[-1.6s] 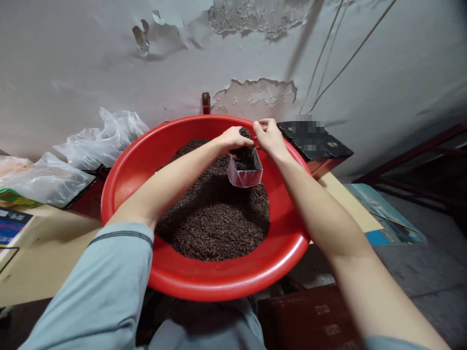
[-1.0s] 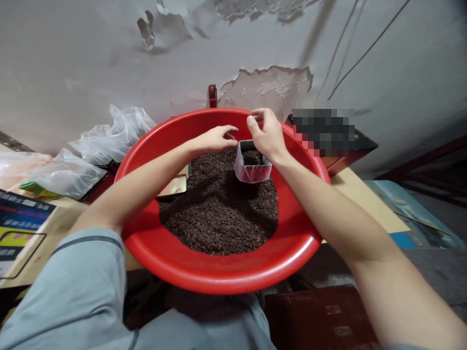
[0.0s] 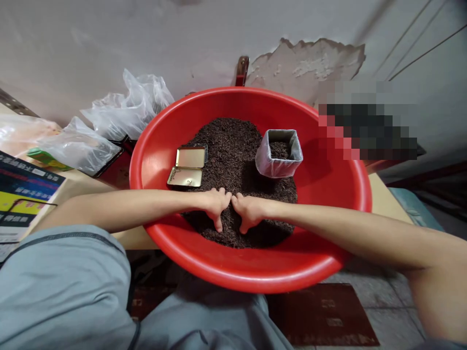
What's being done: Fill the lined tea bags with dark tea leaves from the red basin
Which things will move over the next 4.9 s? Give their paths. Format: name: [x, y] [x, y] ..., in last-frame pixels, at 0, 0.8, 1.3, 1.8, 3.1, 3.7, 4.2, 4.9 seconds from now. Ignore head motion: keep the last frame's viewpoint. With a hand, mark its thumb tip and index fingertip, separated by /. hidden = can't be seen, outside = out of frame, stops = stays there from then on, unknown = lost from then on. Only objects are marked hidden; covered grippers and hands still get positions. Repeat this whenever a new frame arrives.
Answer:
red rectangular tea tin: [277, 163] [277, 163] [277, 163] [277, 163] [275, 164] [273, 162] [267, 164] [269, 161]
clear plastic liner bag: [279, 154] [279, 154] [279, 154] [279, 154] [276, 157] [273, 156] [267, 157] [268, 154]
left hand: [219, 234]/[230, 198] [223, 201]/[227, 177] [260, 134]/[286, 108] [296, 131]/[296, 119] [233, 217]/[239, 187] [227, 212]/[237, 192] [228, 210]/[242, 195] [224, 205]/[243, 194]
right hand: [243, 234]/[229, 197] [235, 204]/[231, 179] [266, 136]/[283, 113] [278, 135]/[286, 123] [255, 148]/[270, 131] [266, 150]/[265, 139] [265, 147]/[264, 139] [266, 145]/[272, 128]

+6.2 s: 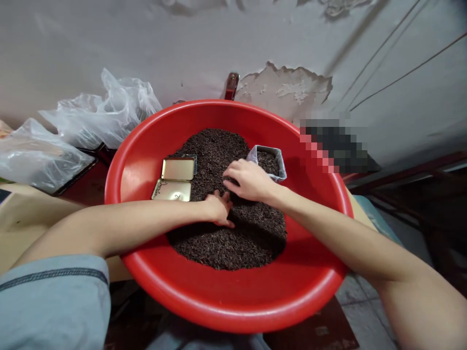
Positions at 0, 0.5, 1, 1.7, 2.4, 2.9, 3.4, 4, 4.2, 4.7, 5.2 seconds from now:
left hand: [236, 228]/[228, 206] [234, 230]/[229, 206] [235, 231]/[230, 207] [228, 241]/[232, 215] [244, 182]/[248, 173] [277, 165]/[286, 160] [277, 181]/[275, 152] [229, 171]/[227, 152] [235, 196]/[231, 176] [224, 207]/[225, 197] [262, 145]/[266, 139]
right hand: [227, 174]/[226, 173] [246, 166]/[267, 144] [249, 163]/[263, 146] [267, 139]/[271, 134] [296, 117]/[287, 123] [312, 107]/[298, 117] [306, 112]/[294, 120] [302, 117]/[294, 127] [299, 119]/[294, 130] [297, 125]/[296, 134] [290, 125]/[290, 134]

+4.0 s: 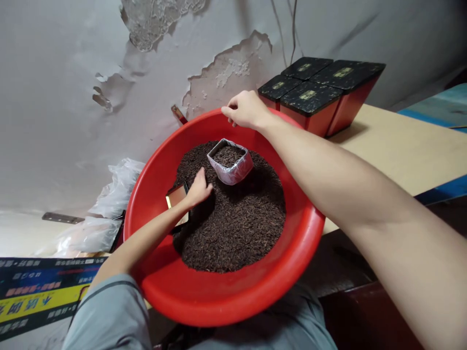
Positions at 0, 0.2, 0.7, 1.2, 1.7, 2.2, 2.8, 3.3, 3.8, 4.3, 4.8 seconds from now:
left hand: [212, 182]/[204, 166] [229, 199]/[221, 182] [224, 214]/[225, 204] [213, 150]/[216, 142] [223, 150]/[229, 140] [213, 185]/[204, 170] [224, 245]/[228, 221] [218, 235]/[228, 226] [211, 217]/[217, 212] [225, 154]/[227, 142] [199, 156]/[198, 142]
right hand: [223, 110]/[225, 121] [223, 112]/[226, 123] [226, 117]/[229, 125] [223, 120]/[228, 127] [228, 120]/[226, 127] [206, 159]/[205, 150] [221, 151]/[216, 153] [229, 143]/[211, 147] [232, 145]/[222, 153] [231, 125]/[225, 130] [212, 151]/[211, 138]

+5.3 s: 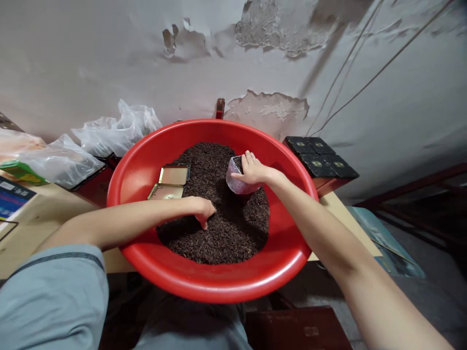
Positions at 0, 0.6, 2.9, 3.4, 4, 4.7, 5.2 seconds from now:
clear plastic liner bag: [242, 176] [242, 176] [251, 168] [251, 160] stops
left hand: [203, 231]/[211, 217] [203, 213]/[205, 217] [240, 155]/[246, 147] [234, 171]/[235, 148] [251, 159]/[252, 156] [239, 159]/[248, 146] [229, 153]/[228, 160]
right hand: [230, 174]/[241, 155] [254, 168]/[243, 157] [252, 161]/[254, 158] [265, 175]/[261, 162] [253, 167]/[248, 156] [268, 166]/[257, 155] [275, 151]/[281, 156]

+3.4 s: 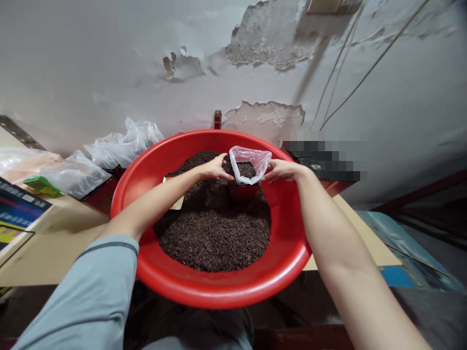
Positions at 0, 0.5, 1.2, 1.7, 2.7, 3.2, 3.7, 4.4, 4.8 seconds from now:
clear plastic liner bag: [249, 165] [248, 167] [247, 167] [247, 165] [248, 164] [247, 166] [247, 171] [243, 173] [240, 180]
left hand: [232, 177]/[232, 155] [247, 164]/[248, 162] [234, 165]/[243, 153] [225, 160]/[225, 166] [219, 155]/[226, 145] [246, 166]/[248, 163] [248, 172]/[243, 153] [251, 188]/[235, 157] [227, 188]/[250, 167]
right hand: [262, 180]/[258, 167] [250, 172]/[245, 161] [265, 170]/[253, 160] [270, 156]/[276, 160] [274, 161]/[275, 152] [239, 177]/[240, 162] [244, 164]/[245, 167] [246, 163]/[242, 165] [245, 180]/[244, 181]

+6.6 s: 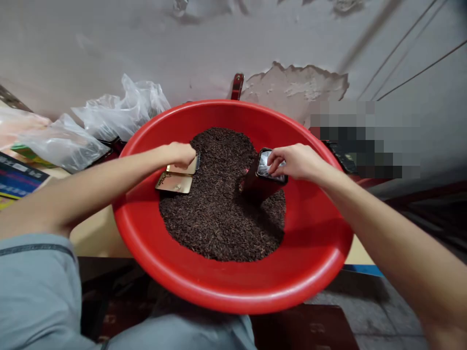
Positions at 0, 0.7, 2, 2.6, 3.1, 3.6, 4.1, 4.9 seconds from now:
red rectangular tea tin: [263, 178] [267, 180] [274, 179] [272, 176] stops
gold inner tin lid: [174, 183] [194, 186] [297, 149] [285, 153] [282, 153] [277, 154] [277, 154] [284, 153]
right hand: [276, 171]/[269, 169] [273, 170]/[269, 166] [266, 169]/[279, 134] [275, 175]/[275, 138] stops

